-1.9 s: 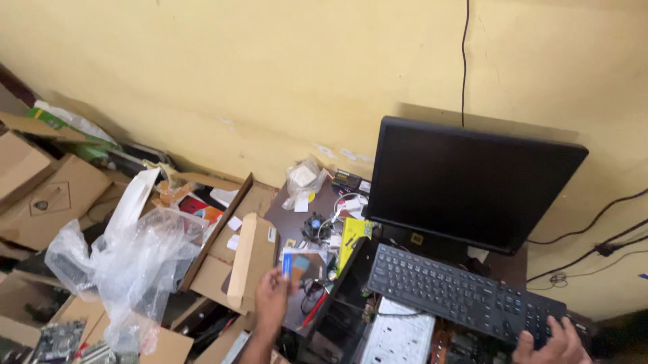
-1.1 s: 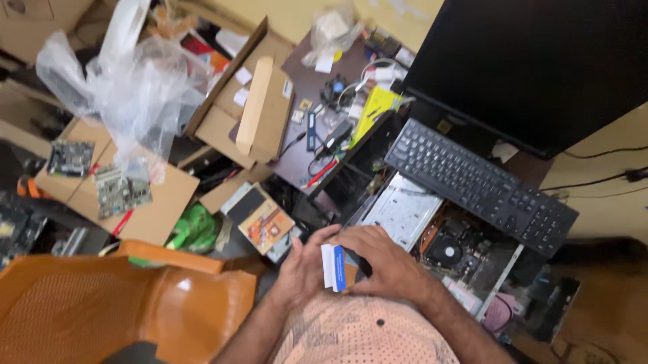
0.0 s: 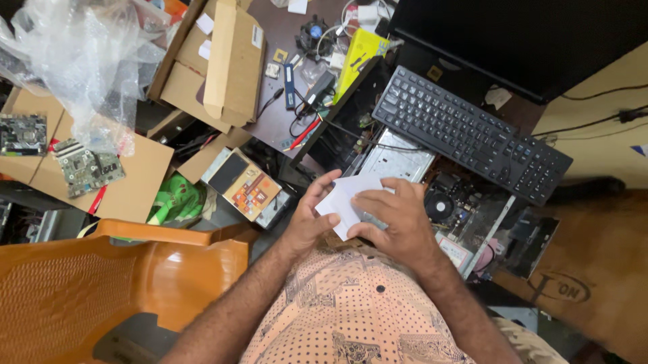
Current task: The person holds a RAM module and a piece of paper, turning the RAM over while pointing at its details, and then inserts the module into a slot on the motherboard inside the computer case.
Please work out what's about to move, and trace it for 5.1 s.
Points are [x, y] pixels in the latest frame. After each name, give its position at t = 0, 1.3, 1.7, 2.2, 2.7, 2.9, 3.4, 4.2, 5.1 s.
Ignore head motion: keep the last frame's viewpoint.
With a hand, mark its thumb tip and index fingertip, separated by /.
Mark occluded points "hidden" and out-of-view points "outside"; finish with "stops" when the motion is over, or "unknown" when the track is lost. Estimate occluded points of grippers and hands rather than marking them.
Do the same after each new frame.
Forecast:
left hand: [338, 216]/[339, 174] [341, 206]/[335, 169] [337, 203]/[346, 173] [339, 203]/[346, 173] [340, 203]/[347, 174] [340, 203]/[345, 174] [348, 206]/[342, 175] stops
right hand: [351, 232]/[356, 201] [347, 227]/[353, 221] [349, 235]/[353, 212] [348, 240]/[352, 215] [350, 231]/[353, 214] [353, 227]/[360, 206] [359, 228]/[371, 204] [359, 224]/[362, 208] [360, 226]/[363, 206]

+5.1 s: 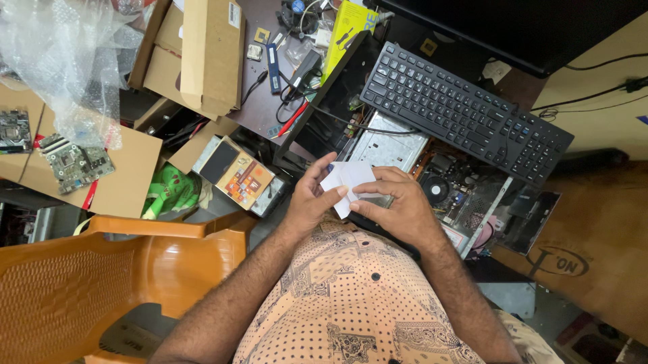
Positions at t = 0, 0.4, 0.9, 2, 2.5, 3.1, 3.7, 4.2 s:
small booklet with blue and dark cover: [343, 187] [340, 188] [333, 192] [320, 188] [212, 101] [262, 30] [271, 36] [271, 36]
white paper sheet: hidden hidden [366, 175] [372, 185] [394, 173] [406, 199] [404, 163] [349, 176]
left hand: [343, 189]/[334, 156] [342, 189]/[334, 156] [333, 191]/[337, 156] [313, 176]/[317, 174] [205, 104]/[204, 97] [261, 30]/[261, 29] [281, 101]/[272, 94] [359, 169]/[361, 159]
right hand: [354, 210]/[358, 190] [359, 204]/[359, 190] [371, 190]/[372, 184] [380, 187]/[380, 190] [406, 171]/[409, 161] [417, 200]/[420, 197] [414, 180]/[415, 165] [444, 202]/[456, 184]

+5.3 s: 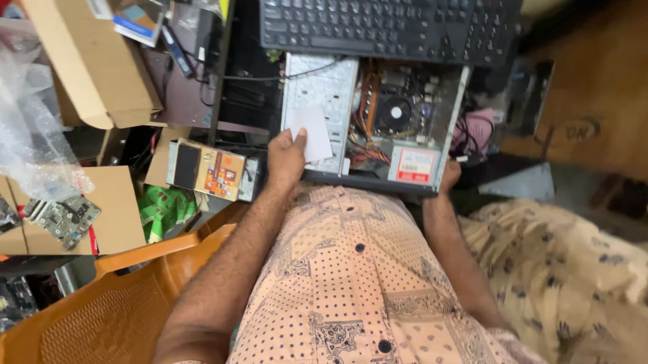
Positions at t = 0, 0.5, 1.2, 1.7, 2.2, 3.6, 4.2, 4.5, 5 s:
white paper sheet: [311, 133] [311, 136] [332, 165] [330, 176] [333, 178] [327, 118] [320, 112] [317, 111] [318, 106]
left hand: [304, 132]/[310, 132] [303, 133]/[310, 128] [326, 165]/[328, 162] [320, 172]/[320, 162] [321, 177]/[322, 166] [326, 129]/[325, 126] [313, 114]/[312, 106] [312, 114]/[312, 107] [308, 110]/[308, 103]
right hand: [445, 155]/[430, 146] [469, 143]/[463, 144] [362, 148]/[355, 145] [352, 157]/[346, 150] [342, 162]/[339, 164] [370, 89]/[370, 84] [378, 150]/[363, 139] [372, 148]/[364, 140] [373, 131]/[367, 122]

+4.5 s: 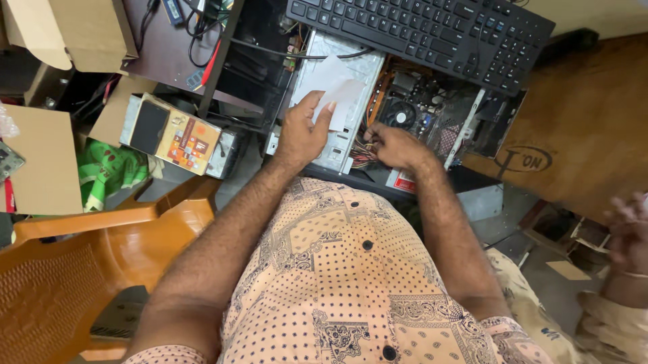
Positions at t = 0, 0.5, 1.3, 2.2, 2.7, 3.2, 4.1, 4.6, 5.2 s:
white paper sheet: [338, 102] [339, 96] [334, 105] [333, 98] [332, 92] [331, 93] [331, 95] [330, 95] [355, 151]
green RAM module: hidden hidden hidden hidden [465, 155] [454, 183] [428, 188] [408, 185] [396, 190]
left hand: [333, 104]/[333, 96] [328, 98]/[327, 90] [325, 108]/[329, 99] [330, 102]/[335, 95] [330, 96]/[335, 89] [327, 95]/[331, 92] [325, 98]/[330, 93] [327, 98]/[331, 93] [350, 162]/[356, 158]
right hand: [376, 149]/[368, 138] [379, 131]/[374, 121] [395, 69]/[405, 56] [389, 79]/[398, 81] [503, 153]/[500, 158] [488, 189]/[493, 193] [419, 220]/[425, 234] [419, 220]/[424, 215] [433, 176]/[440, 188]

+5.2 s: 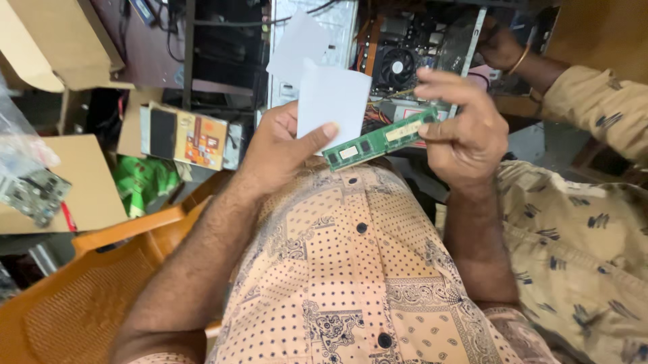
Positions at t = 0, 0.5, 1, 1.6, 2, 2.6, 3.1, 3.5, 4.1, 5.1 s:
white paper sheet: [332, 106] [326, 100] [319, 95] [318, 94] [318, 94] stops
green RAM module: [380, 141] [363, 126] [355, 129] stops
left hand: [326, 119]/[337, 114] [334, 135]/[337, 125] [321, 131]/[329, 121] [319, 133]/[331, 128] [318, 131]/[331, 127] [321, 132]/[335, 127] [321, 131]/[334, 123] [321, 130]/[336, 124] [321, 131]/[336, 125] [326, 133]/[338, 125]
right hand: [420, 117]/[427, 128] [433, 100]/[426, 78] [416, 107]/[413, 84] [418, 112]/[415, 84] [424, 112]/[415, 87] stops

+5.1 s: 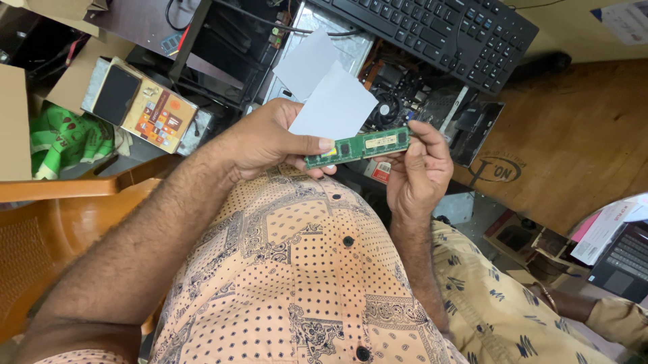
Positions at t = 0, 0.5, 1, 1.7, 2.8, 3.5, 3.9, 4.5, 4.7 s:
white paper sheet: [334, 107] [339, 99] [306, 99] [362, 147] [378, 167] [373, 175] [369, 179] [366, 173] [367, 169]
green RAM module: [357, 148] [348, 139] [368, 138] [355, 141] [352, 160] [344, 167] [339, 173] [338, 165] [339, 163]
left hand: [331, 141]/[338, 138] [329, 113]/[340, 129] [303, 103]/[307, 50] [357, 142]/[368, 156] [350, 149]/[352, 176] [346, 160]/[344, 185] [349, 161]/[341, 189] [346, 158]/[333, 180] [346, 156]/[331, 180]
right hand: [418, 145]/[413, 124] [404, 128]/[400, 112] [429, 113]/[424, 95] [396, 125]/[370, 110] [399, 150]/[391, 132] [385, 153]/[380, 138] [380, 154]/[377, 139] [372, 157]/[376, 130] [366, 166]/[377, 127]

